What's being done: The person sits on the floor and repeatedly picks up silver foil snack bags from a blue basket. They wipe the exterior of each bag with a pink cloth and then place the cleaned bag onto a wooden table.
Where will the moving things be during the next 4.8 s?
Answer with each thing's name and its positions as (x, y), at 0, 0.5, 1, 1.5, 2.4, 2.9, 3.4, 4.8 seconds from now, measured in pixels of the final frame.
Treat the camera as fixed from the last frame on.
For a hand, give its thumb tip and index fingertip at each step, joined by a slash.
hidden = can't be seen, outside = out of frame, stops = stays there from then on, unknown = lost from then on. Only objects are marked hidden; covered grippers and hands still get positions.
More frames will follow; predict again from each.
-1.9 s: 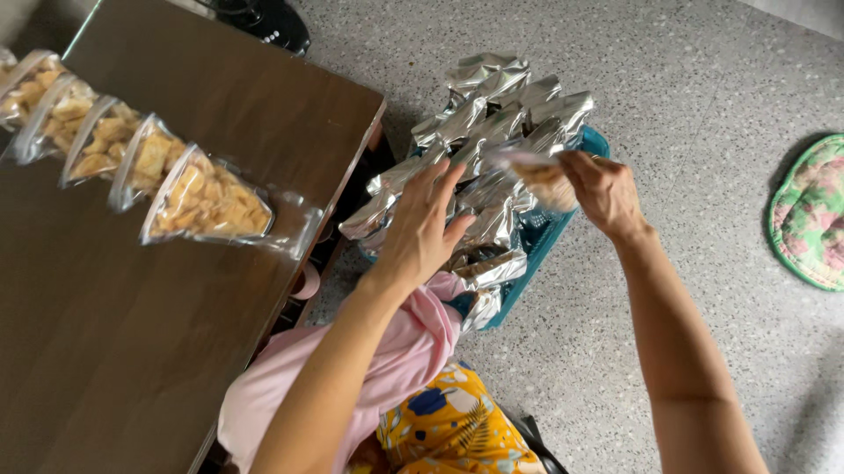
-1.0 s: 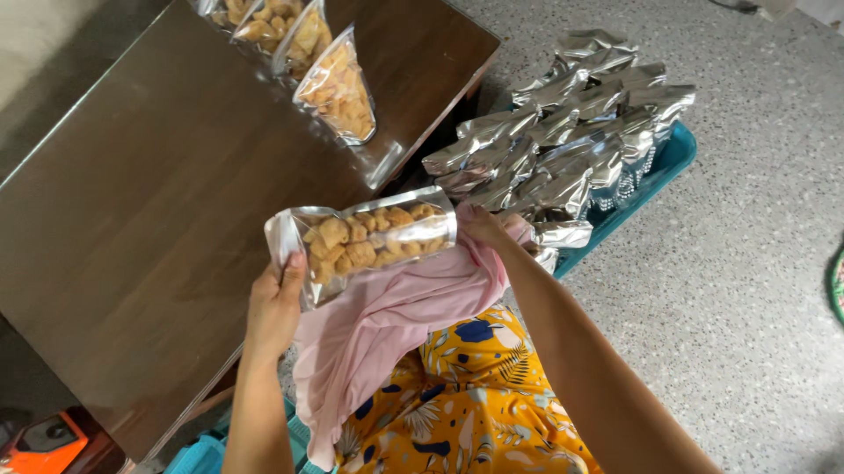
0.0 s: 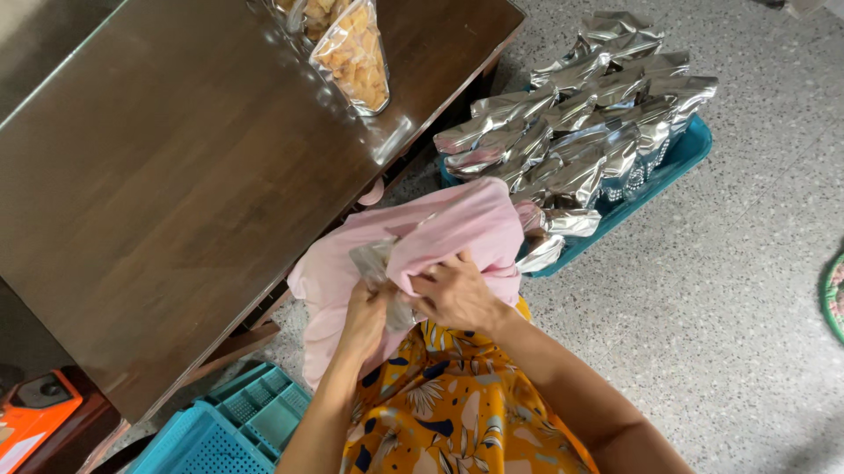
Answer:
pink cloth: (422, 250) (359, 271) (426, 268) (391, 262) (414, 297) (411, 301) (451, 281) (433, 287)
clear-front foil snack bag: (385, 274) (419, 257) (425, 257) (411, 269) (428, 248) (423, 248) (434, 247) (433, 249)
left hand: (394, 284)/(398, 275) (389, 275)/(384, 266) (404, 299)/(397, 305) (391, 304)/(390, 303) (451, 193)/(455, 183) (436, 195)/(434, 189) (471, 187)/(440, 171) (475, 194)/(447, 174)
right hand: (410, 300)/(416, 282) (464, 230)/(460, 218) (540, 295)/(520, 288) (441, 211)/(440, 212) (494, 241)/(494, 240) (470, 220)/(471, 222) (576, 235)/(568, 238) (492, 227)/(503, 194)

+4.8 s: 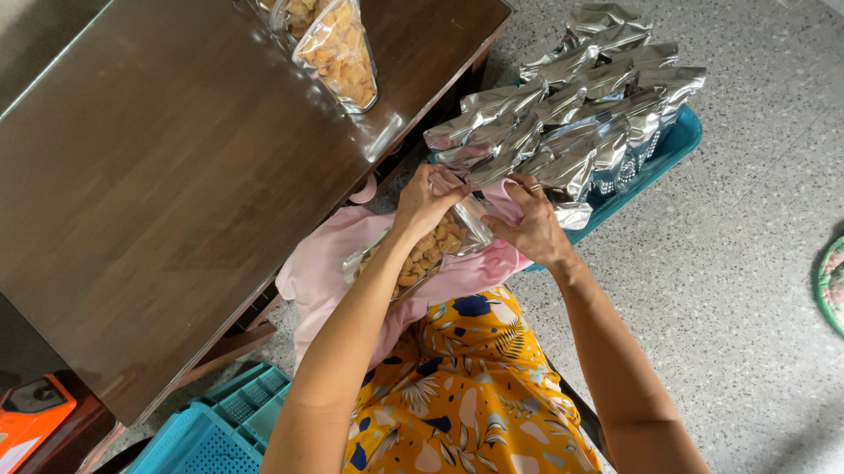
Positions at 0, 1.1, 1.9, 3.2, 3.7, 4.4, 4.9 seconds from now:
pink cloth: (429, 283) (422, 289) (434, 286) (412, 268) (414, 248) (423, 266) (386, 259)
clear-front foil snack bag: (427, 245) (427, 247) (421, 250) hidden outside outside outside
clear-front foil snack bag: (572, 215) (572, 215) (572, 215) (572, 215) (572, 215) (572, 215) (538, 212)
left hand: (468, 189)/(441, 170) (449, 180)/(448, 178) (455, 195)/(450, 187) unknown
right hand: (486, 222)/(496, 189) (467, 209)/(468, 210) (515, 227)/(488, 212) (485, 217)/(497, 222) (487, 208)/(493, 215) (506, 191)/(505, 184) (548, 229)/(538, 199)

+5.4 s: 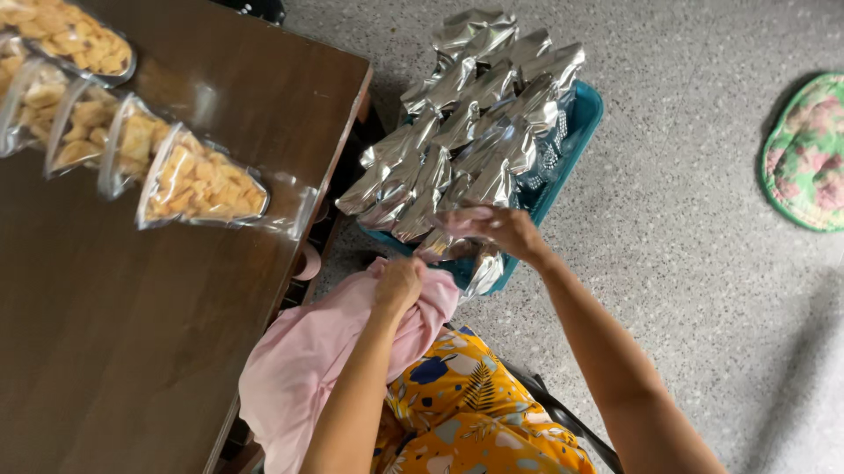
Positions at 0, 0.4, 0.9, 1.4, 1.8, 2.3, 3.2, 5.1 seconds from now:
pink cloth: (330, 362) (305, 372) (363, 356) (387, 340) (339, 332) (286, 381) (313, 335) (347, 335)
clear-front foil snack bag: (455, 234) (402, 217) (334, 301) (361, 299) (350, 311) (366, 308) (363, 342) (355, 351)
left hand: (421, 264)/(420, 264) (365, 253)/(377, 242) (284, 367)/(284, 327) (310, 354)/(297, 328) (336, 350)/(325, 342) (327, 350)/(325, 343) (339, 384)/(332, 396) (341, 401)/(337, 405)
right hand: (473, 230)/(461, 222) (407, 297)/(385, 285) (426, 243)/(425, 232) (540, 208)/(519, 205) (392, 357)/(378, 335) (415, 238)/(419, 242) (367, 270)/(365, 264) (376, 371)/(341, 367)

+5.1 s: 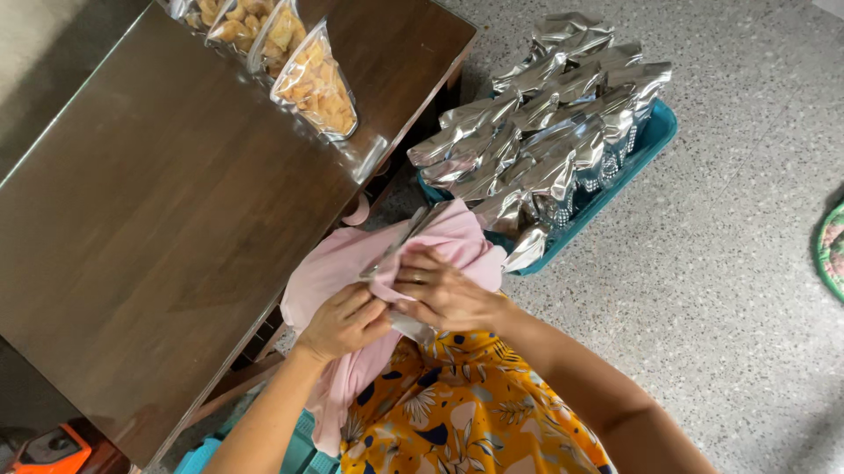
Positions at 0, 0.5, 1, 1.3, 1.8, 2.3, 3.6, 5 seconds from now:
pink cloth: (402, 263) (398, 297) (390, 314) (391, 320) (332, 285) (335, 290) (422, 301) (341, 284)
clear-front foil snack bag: (402, 283) (400, 247) (425, 256) (420, 260) (408, 269) (418, 267) stops
left hand: (385, 316)/(382, 317) (362, 270)/(348, 280) (468, 207)/(480, 202) (441, 199)/(439, 193) (419, 204)/(420, 199) (423, 205)/(426, 196) (451, 218)/(429, 191) (434, 201)/(431, 204)
right hand: (420, 302)/(391, 289) (477, 206)/(469, 201) (480, 251)/(473, 246) (476, 242)/(473, 238) (448, 232)/(446, 228) (435, 210)/(435, 206) (538, 223)/(525, 215) (476, 255)/(475, 252)

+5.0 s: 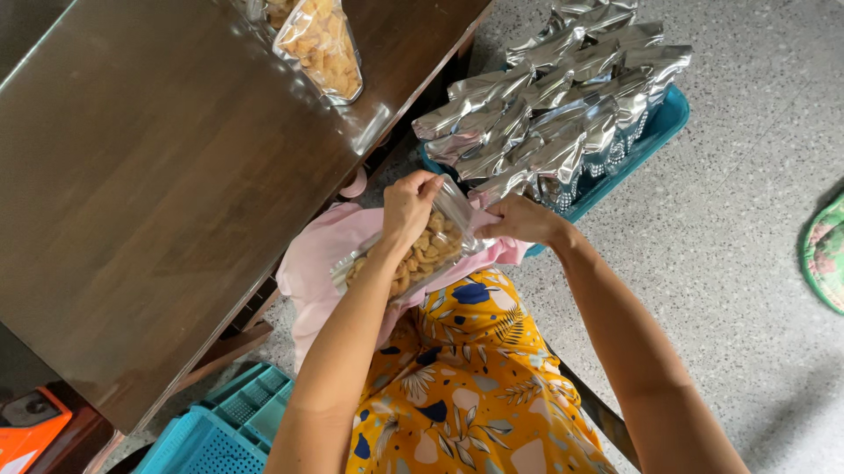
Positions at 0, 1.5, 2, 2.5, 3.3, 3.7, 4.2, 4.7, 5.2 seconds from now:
pink cloth: (336, 257) (421, 257) (421, 257) (421, 257) (421, 257) (421, 257) (421, 257) (384, 262) (474, 221)
clear-front foil snack bag: (422, 245) outside outside outside outside outside outside outside hidden
clear-front foil snack bag: (557, 163) (557, 163) (557, 163) (557, 163) (538, 160) (580, 132) (516, 127) (404, 177) (407, 204)
left hand: (442, 177)/(438, 179) outside outside outside (521, 171)/(512, 165) (576, 151)/(559, 165) (493, 142)/(490, 51) (331, 188)/(343, 193) (360, 246)/(355, 232)
right hand: (480, 236)/(479, 233) outside outside outside (535, 208)/(535, 199) (544, 179)/(600, 154) (500, 176)/(504, 108) (503, 166)/(518, 186) (558, 212)/(532, 189)

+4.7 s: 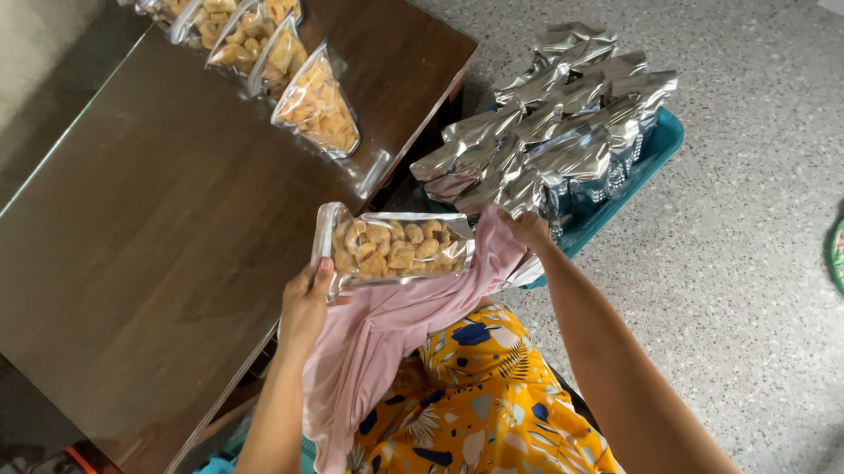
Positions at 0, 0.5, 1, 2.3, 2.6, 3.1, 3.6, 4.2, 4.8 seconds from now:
pink cloth: (389, 316) (467, 280) (395, 284) (344, 304) (470, 272) (401, 275) (444, 271) (340, 284) (400, 330)
clear-front foil snack bag: (393, 248) (399, 269) (364, 317) (399, 277) (416, 275) (386, 327) (407, 292) (401, 297) (410, 288)
left hand: (327, 260)/(340, 260) (360, 309)/(355, 295) (372, 318)/(371, 306) (379, 304)/(381, 296) (382, 309)/(375, 313) (378, 340)/(379, 340) (381, 326)/(380, 333) (379, 319)/(379, 325) (450, 248)/(460, 249)
right hand: (498, 211)/(516, 227) (550, 265)/(522, 242) (377, 317)/(378, 303) (461, 223)/(460, 209) (597, 229)/(567, 213) (390, 302)/(382, 292) (542, 212)/(512, 204) (439, 240)/(446, 236) (533, 232)/(514, 236)

